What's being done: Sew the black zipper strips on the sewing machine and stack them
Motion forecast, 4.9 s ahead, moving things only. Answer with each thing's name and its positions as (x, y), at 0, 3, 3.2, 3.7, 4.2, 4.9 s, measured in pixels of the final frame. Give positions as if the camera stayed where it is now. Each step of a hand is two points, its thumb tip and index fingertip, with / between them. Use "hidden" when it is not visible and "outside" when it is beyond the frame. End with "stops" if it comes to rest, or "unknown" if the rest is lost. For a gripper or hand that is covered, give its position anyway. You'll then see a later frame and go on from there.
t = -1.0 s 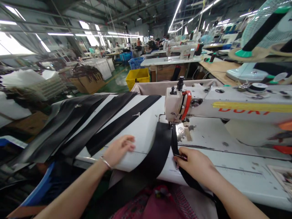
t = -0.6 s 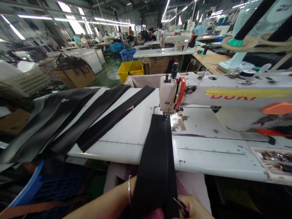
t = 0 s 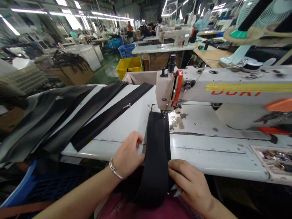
black leather strip with zipper: (156, 159) (156, 141) (156, 141) (156, 142) (158, 143) (157, 137)
metal thread snips: (176, 190) (172, 144) (171, 144) (171, 138) (173, 123) (173, 175)
right hand: (176, 178)/(166, 172) (174, 143)/(169, 141) (172, 140)/(170, 140) (172, 135)/(173, 135) (173, 124)/(173, 119) (175, 171)/(165, 157)

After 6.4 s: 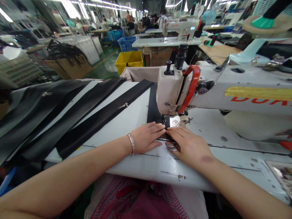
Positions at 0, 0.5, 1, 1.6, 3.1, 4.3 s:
black leather strip with zipper: (154, 111) (153, 104) stops
black leather strip with zipper: (107, 114) (107, 114) (107, 114) (129, 147) (178, 165) (181, 163)
plain black leather strip: hidden hidden hidden hidden (119, 154) (153, 161)
metal thread snips: (172, 147) (171, 136) (169, 135) (129, 199) (170, 148) (172, 145)
left hand: (162, 146)/(166, 133) (164, 135)/(166, 127) (164, 135)/(166, 126) (133, 136)/(132, 127) (118, 131)/(126, 119) (153, 145)/(167, 137)
right hand: (172, 144)/(167, 133) (170, 134)/(168, 126) (170, 132)/(167, 124) (135, 186)/(126, 170) (169, 146)/(166, 132) (173, 142)/(168, 130)

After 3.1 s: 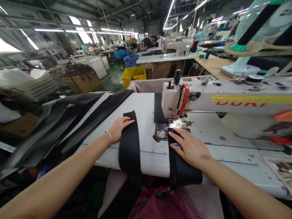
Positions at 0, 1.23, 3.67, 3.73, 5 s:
black leather strip with zipper: (158, 108) (158, 108) (160, 106) (158, 106) (120, 122)
plain black leather strip: (130, 155) (161, 161) (159, 157) (159, 157) hidden
left hand: (130, 133)/(137, 123) (160, 145)/(172, 138) (164, 109)/(160, 107) (157, 110)/(154, 107) unknown
right hand: (174, 145)/(171, 133) (177, 142)/(172, 131) (173, 120)/(175, 121) (175, 121)/(176, 122) unknown

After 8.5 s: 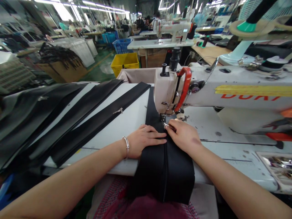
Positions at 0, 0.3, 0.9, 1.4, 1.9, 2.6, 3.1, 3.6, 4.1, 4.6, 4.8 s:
black leather strip with zipper: (104, 119) (104, 119) (104, 119) (104, 119) (104, 119) (104, 119) (104, 119) (104, 119) (103, 119) (145, 146) (165, 170)
black leather strip with zipper: (179, 155) (179, 157) (178, 142) (177, 135) (176, 131) (173, 124) (169, 125) hidden hidden hidden hidden
plain black leather strip: (153, 149) (152, 152) (154, 145) (153, 129) (153, 119) (152, 111) (152, 106) (155, 103) (149, 101) stops
metal thread snips: hidden hidden (176, 182) (176, 180) (175, 172) (171, 148) (169, 134) (167, 132) (176, 137) (180, 154) (181, 162)
left hand: (149, 153)/(168, 142) (151, 152)/(168, 141) (151, 152)/(166, 137) (147, 152)/(166, 136) (155, 154)/(166, 136) (158, 146)/(163, 134) (160, 133)/(163, 124) (158, 131)/(162, 122) (137, 123)/(139, 114) (141, 139)/(137, 133) (113, 124)/(114, 122)
right hand: (169, 126)/(171, 128) (169, 113)/(171, 115) (175, 170)/(167, 163) (173, 168)/(166, 160) (172, 163)/(165, 156) (170, 144)/(165, 137) (168, 131)/(165, 124) (168, 131)/(164, 122) (176, 137)/(169, 129) (159, 155)/(154, 149) (172, 144)/(172, 135)

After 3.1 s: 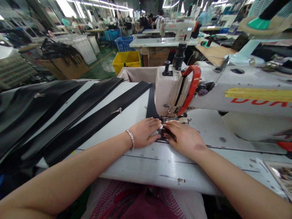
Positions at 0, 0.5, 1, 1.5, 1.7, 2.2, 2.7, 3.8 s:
black leather strip with zipper: (101, 119) (101, 119) (101, 119) (144, 149) (165, 176) (183, 164) (179, 173) (182, 169)
plain black leather strip: (152, 108) (155, 105) (149, 103) stops
plain black leather strip: hidden hidden hidden (59, 114) (59, 114) (67, 110) (136, 165) (155, 164)
metal thread snips: (170, 137) (167, 135) (177, 142) (180, 160) (182, 169) (187, 196) (172, 157) (176, 150)
left hand: (160, 137)/(163, 126) (158, 134)/(162, 125) (136, 125)/(139, 115) (140, 142)/(135, 135) (111, 125)/(112, 123) (84, 122)/(80, 123) (113, 195)/(132, 182) (151, 149)/(166, 142)
right hand: (169, 135)/(165, 127) (169, 134)/(165, 124) (177, 141)/(170, 132) (159, 161)/(153, 153) (172, 149)/(173, 139) (180, 182)/(169, 166) (170, 153)/(166, 138) (173, 144)/(167, 136)

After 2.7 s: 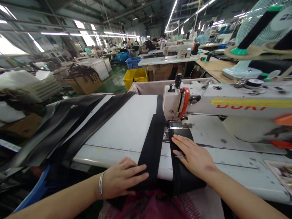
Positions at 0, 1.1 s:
plain black leather strip: (151, 155) (165, 154)
metal thread snips: (179, 155) (182, 149)
left hand: (131, 184)/(147, 172) (161, 149)/(173, 142)
right hand: (177, 151)/(173, 139) (179, 144)/(173, 137)

